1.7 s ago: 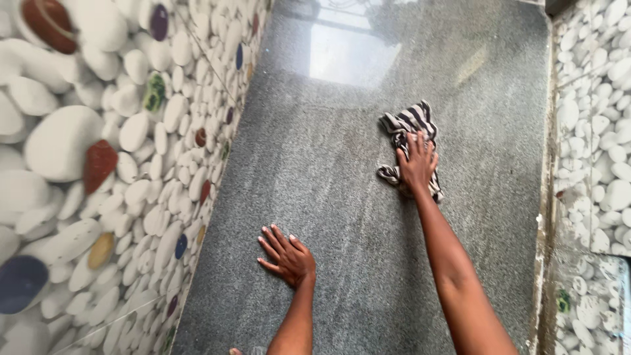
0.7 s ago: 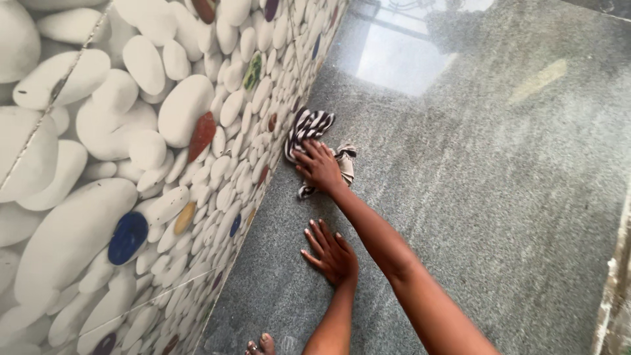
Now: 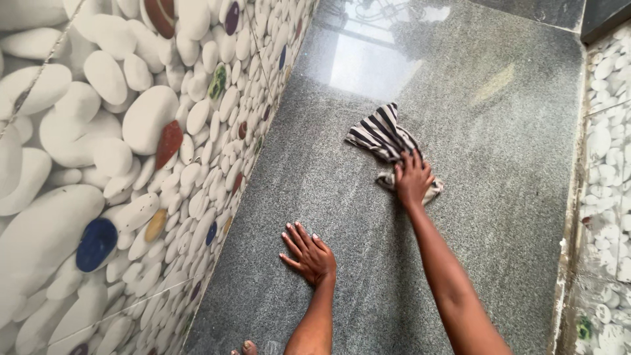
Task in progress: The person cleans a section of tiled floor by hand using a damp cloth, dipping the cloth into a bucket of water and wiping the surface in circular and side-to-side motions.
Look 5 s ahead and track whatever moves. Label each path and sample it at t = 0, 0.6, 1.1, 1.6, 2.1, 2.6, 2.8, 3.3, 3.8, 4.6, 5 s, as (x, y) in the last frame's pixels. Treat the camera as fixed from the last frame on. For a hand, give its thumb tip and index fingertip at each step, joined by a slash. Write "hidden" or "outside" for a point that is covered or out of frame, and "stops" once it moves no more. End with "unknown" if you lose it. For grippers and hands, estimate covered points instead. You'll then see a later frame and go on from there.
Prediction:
black and white striped cloth: (393, 151) (383, 192) (383, 192) (390, 154) (299, 155) (315, 168) (392, 155) (351, 165) (281, 242) (365, 250) (257, 281)
left hand: (313, 238)/(295, 223) (314, 239)/(296, 224) (314, 239)/(296, 223) (318, 235)/(300, 221) (320, 235)/(303, 222) (320, 236)/(303, 225) (319, 236)/(302, 225) (302, 236)/(292, 224) (301, 245)/(283, 226) (267, 319)/(229, 309) (258, 313)/(224, 301)
right hand: (397, 165)/(403, 154) (399, 183)/(387, 176) (395, 207)/(407, 195) (376, 145)/(390, 133) (273, 163)/(272, 145) (309, 169)/(299, 153) (386, 153)/(390, 137) (334, 158)/(337, 140) (283, 245)/(275, 225) (338, 251)/(357, 230) (263, 293)/(252, 277)

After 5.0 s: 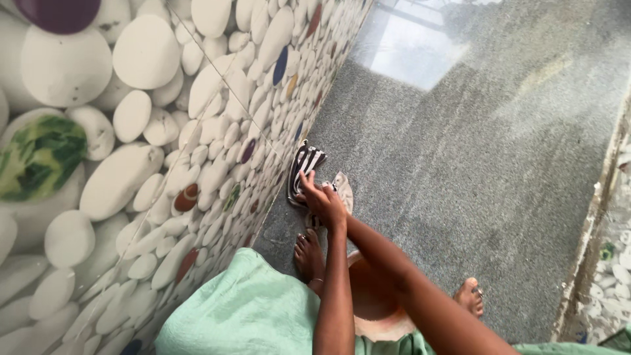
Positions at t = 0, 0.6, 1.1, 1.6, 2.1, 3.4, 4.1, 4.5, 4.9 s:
black and white striped cloth: (317, 185) (476, 226) (407, 228) (467, 243) (536, 274) (425, 240) (414, 220) (412, 218) (389, 209)
left hand: (329, 181)/(304, 171) (422, 225)/(421, 198) (424, 245)/(437, 221) (430, 241)/(438, 217) (431, 237)/(434, 211) (396, 193)/(400, 192) (357, 210)/(355, 210) (386, 221)/(388, 201) (366, 215)/(360, 191)
right hand: (322, 195)/(314, 182) (467, 240)/(488, 220) (380, 237)/(386, 221) (484, 264)/(482, 244) (519, 277)/(531, 277) (462, 249)/(466, 246) (426, 270)/(437, 271) (413, 243)/(420, 222) (385, 247)/(386, 221)

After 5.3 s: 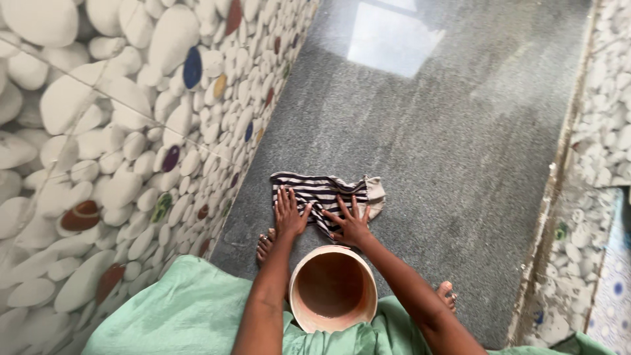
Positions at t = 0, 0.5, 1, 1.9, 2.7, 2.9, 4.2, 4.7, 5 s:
black and white striped cloth: (325, 201) (317, 178) (312, 155) (336, 202) (344, 131) (346, 115) (334, 113) (332, 117) (335, 88)
left hand: (311, 203)/(289, 187) (299, 177)/(278, 158) (294, 155)/(274, 136) (326, 204)/(296, 185) (336, 133)/(310, 108) (337, 116)/(313, 93) (326, 113)/(315, 95) (321, 142)/(308, 128) (322, 139)/(310, 125)
right hand: (331, 238)/(323, 211) (314, 212)/(311, 184) (307, 186)/(307, 159) (337, 229)/(342, 207) (342, 148)/(348, 132) (344, 129)/(350, 114) (328, 139)/(335, 119) (321, 130)/(318, 115) (317, 86)/(319, 73)

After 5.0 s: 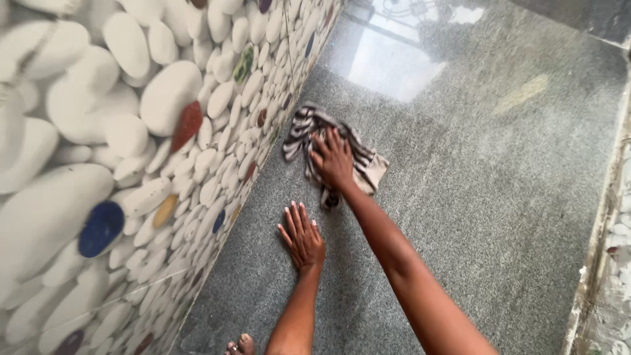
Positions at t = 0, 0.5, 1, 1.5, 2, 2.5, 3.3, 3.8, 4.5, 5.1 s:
black and white striped cloth: (332, 154) (460, 162) (372, 196) (404, 182) (557, 263) (387, 217) (533, 351) (416, 301) outside (392, 349)
left hand: (313, 222)/(299, 203) (314, 221)/(299, 203) (310, 223)/(298, 204) (315, 223)/(301, 204) (316, 219)/(305, 200) (320, 225)/(313, 203) (361, 268)/(351, 238) (398, 331)/(384, 293) outside/(403, 337) outside/(410, 341)
right hand: (311, 152)/(314, 133) (453, 162)/(466, 150) (342, 191)/(352, 172) (396, 181)/(402, 166) (553, 258)/(579, 258) (354, 215)/(365, 195) (530, 354)/(556, 351) (374, 299)/(391, 279) outside outside

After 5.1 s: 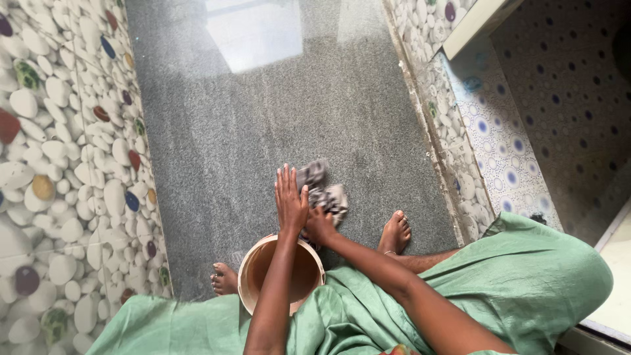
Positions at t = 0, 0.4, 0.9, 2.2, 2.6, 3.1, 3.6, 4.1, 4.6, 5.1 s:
black and white striped cloth: (321, 197) (343, 184) (402, 170) (307, 183) (300, 173) (411, 165) (302, 198) (410, 136) (259, 157) (386, 100)
left hand: (304, 187)/(291, 168) (304, 189)/(291, 172) (305, 191)/(291, 176) (292, 169)/(273, 158) (303, 187)/(288, 173) (307, 180)/(293, 162) (303, 174)/(288, 155) (291, 157)/(277, 141) (275, 140)/(260, 128) (264, 141)/(248, 133)
right hand: (301, 233)/(302, 222) (353, 202)/(349, 182) (382, 191)/(380, 169) (331, 186)/(333, 176) (300, 208)/(299, 185) (402, 173)/(422, 159) (298, 234)/(292, 219) (393, 138)/(407, 122) (259, 185)/(255, 162) (383, 110)/(393, 94)

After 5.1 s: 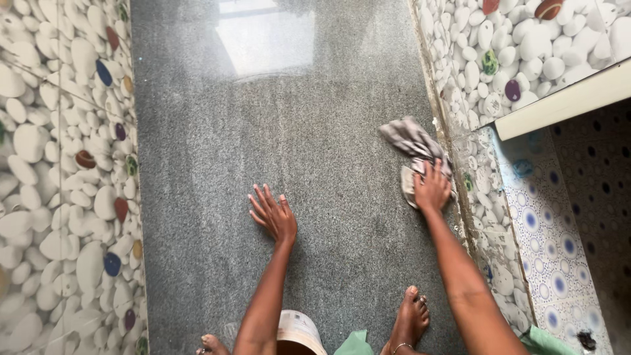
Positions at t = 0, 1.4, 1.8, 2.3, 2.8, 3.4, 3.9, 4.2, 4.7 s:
black and white striped cloth: (419, 160) (407, 107) (303, 122) (289, 131) (394, 105) (399, 153) (324, 103) (226, 139) (410, 101)
right hand: (415, 171)/(428, 155) (404, 119)/(416, 106) (280, 152)/(278, 133) (265, 136)/(269, 115) (400, 101)/(412, 91) (392, 157)/(411, 153) (303, 118)/(325, 94) (236, 166)/(226, 139) (400, 117)/(416, 103)

